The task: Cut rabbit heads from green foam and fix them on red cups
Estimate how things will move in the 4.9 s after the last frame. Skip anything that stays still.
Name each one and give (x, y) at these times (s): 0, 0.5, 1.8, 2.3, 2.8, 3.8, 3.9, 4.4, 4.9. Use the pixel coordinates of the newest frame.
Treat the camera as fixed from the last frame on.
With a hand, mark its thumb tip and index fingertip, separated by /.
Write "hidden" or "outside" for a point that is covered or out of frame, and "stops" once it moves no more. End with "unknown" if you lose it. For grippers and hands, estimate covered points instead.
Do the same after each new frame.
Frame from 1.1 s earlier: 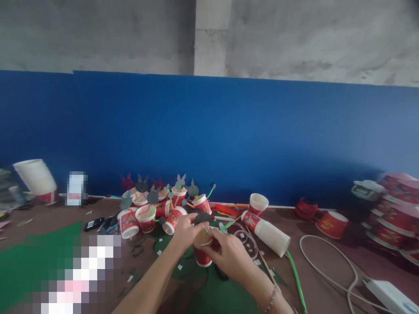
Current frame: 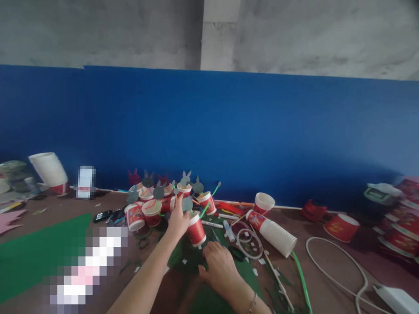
small white glue tube: (228, 230) (228, 230) (228, 230) (226, 221) (224, 218) (219, 218) (222, 221) (230, 231) hidden
small green foam ear piece: hidden (210, 258) (209, 218) (209, 221) hidden hidden hidden (203, 208) (217, 218)
left hand: (187, 211)/(184, 193) (189, 206)/(185, 192) (211, 221)/(214, 220) (212, 225)/(213, 223) (218, 235)/(226, 219) (219, 226)/(220, 229) (221, 227)/(221, 232) (207, 206)/(211, 214) (215, 213)/(218, 222)
right hand: (203, 265)/(204, 259) (211, 257)/(207, 258) (244, 240)/(243, 242) (229, 227)/(226, 228) (225, 226)/(221, 224) (223, 228)/(222, 235) (222, 227)/(224, 235) unknown

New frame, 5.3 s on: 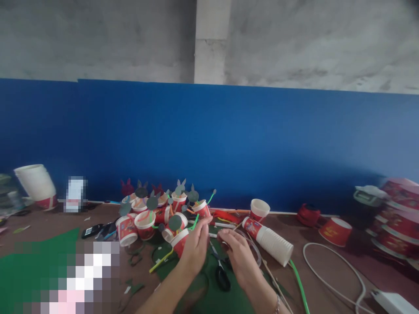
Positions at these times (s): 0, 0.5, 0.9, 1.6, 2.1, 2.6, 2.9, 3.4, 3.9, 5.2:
red paper cup with green straw and foam head: (181, 243) (181, 243) (181, 243) (181, 243) (181, 243) (181, 243) (181, 243) (181, 243) (181, 243) (187, 255)
small green foam ear piece: (210, 232) (208, 237) (208, 240) (208, 239) (208, 240) (214, 238) (215, 230) (216, 231) (218, 230) (211, 231)
left hand: (208, 223)/(213, 223) (210, 224)/(218, 226) (212, 226)/(221, 229) (211, 228)/(223, 227) (211, 226)/(223, 226) (216, 231)/(215, 230) (211, 228)/(209, 236) (212, 229)/(211, 236) (212, 231)/(213, 240) (206, 225)/(202, 234)
right hand: (219, 230)/(220, 239) (206, 240)/(210, 250) (206, 241)/(208, 249) (208, 242)/(207, 248) (209, 242)/(208, 244) (209, 240)/(215, 248) (213, 233)/(212, 240) (212, 234)/(212, 244) (212, 233)/(212, 245) (216, 240)/(211, 237)

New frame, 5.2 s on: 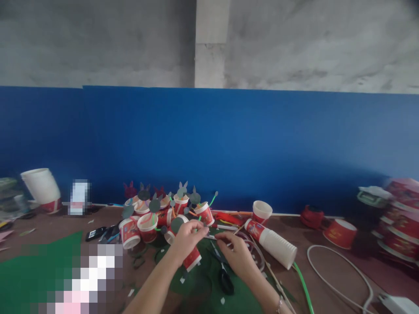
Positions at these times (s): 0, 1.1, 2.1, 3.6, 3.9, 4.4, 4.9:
red paper cup with green straw and foam head: (191, 256) (210, 257) (200, 257) (200, 257) (200, 257) (203, 258) (210, 269)
small white glue tube: hidden (228, 244) (228, 244) (222, 222) (226, 228) hidden hidden
small green foam ear piece: (213, 234) (224, 213) (201, 227) (191, 223) (197, 225) (206, 228) (227, 214)
left hand: (208, 227)/(204, 236) (207, 265)/(223, 258) (203, 224)/(204, 230) (196, 221)/(197, 225) (195, 227)/(197, 228) (203, 230)/(205, 228) (211, 246)/(214, 243)
right hand: (218, 242)/(214, 239) (223, 216)/(223, 217) (227, 226)/(223, 230) (222, 224)/(222, 224) (231, 230)/(231, 231) (211, 231)/(209, 232) (227, 217)/(226, 218)

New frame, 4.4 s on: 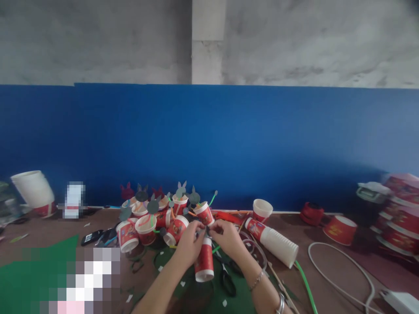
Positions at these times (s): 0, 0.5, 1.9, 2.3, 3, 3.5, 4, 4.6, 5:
red paper cup with green straw and foam head: (204, 261) (212, 274) (215, 281) (214, 280) (203, 247) (198, 239) (203, 237) stops
small green foam ear piece: (206, 229) (228, 213) hidden hidden hidden hidden hidden hidden hidden
left hand: (203, 231)/(206, 228) (212, 247)/(215, 244) (215, 254)/(219, 253) (215, 255)/(220, 253) (196, 227)/(201, 223) (189, 227)/(197, 225) (190, 227)/(197, 225) (174, 221)/(183, 216) (174, 221)/(183, 217)
right hand: (212, 231)/(209, 232) (227, 216)/(227, 217) (220, 222)/(221, 222) (219, 227)/(218, 220) (221, 218)/(219, 212) (194, 282)/(188, 277) (198, 277)/(189, 266) (191, 282)/(189, 272) (191, 281)/(187, 269)

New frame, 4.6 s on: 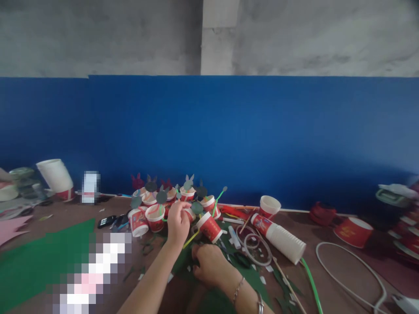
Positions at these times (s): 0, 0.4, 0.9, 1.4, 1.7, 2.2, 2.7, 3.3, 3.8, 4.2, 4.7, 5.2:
small white glue tube: (234, 237) (234, 237) (234, 237) (234, 237) (234, 237) (234, 237) (234, 237) (234, 237) (234, 237) (234, 237) (227, 214) (221, 218)
left hand: (181, 212)/(190, 208) (182, 212)/(190, 209) (182, 212)/(191, 210) (183, 212)/(192, 211) (184, 212)/(192, 211) (210, 215)/(209, 216) (197, 208)/(197, 207) (199, 209)/(199, 209) (218, 218)/(215, 225) (210, 214)/(208, 219) (212, 215)/(208, 217) (216, 221)/(219, 214)
right hand: (196, 269)/(194, 259) (197, 268)/(193, 257) (209, 261)/(201, 251) (206, 272)/(201, 264) (207, 265)/(202, 265) (213, 222)/(211, 222) (208, 269)/(203, 265) (206, 259)/(204, 259) (218, 220)/(214, 213) (247, 245)/(246, 242) (230, 219)/(225, 220) (223, 223)/(215, 217)

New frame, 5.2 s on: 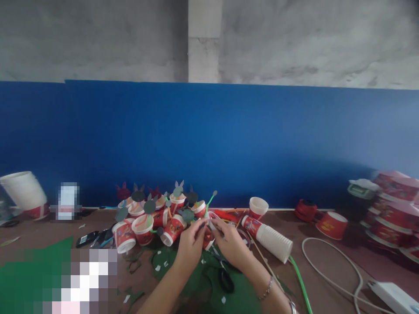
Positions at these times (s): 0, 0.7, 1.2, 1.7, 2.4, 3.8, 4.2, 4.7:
left hand: (206, 227)/(209, 220) (204, 228)/(207, 229) (206, 232)/(210, 224) (205, 232)/(208, 232) (208, 228)/(207, 235) (195, 216)/(204, 218) (201, 219)/(215, 224) (203, 222)/(203, 225)
right hand: (214, 229)/(205, 223) (212, 232)/(205, 229) (212, 232)/(207, 234) (212, 230)/(208, 236) (209, 230)/(212, 239) (211, 222)/(213, 232) (211, 231)/(210, 227) (208, 224)/(208, 228)

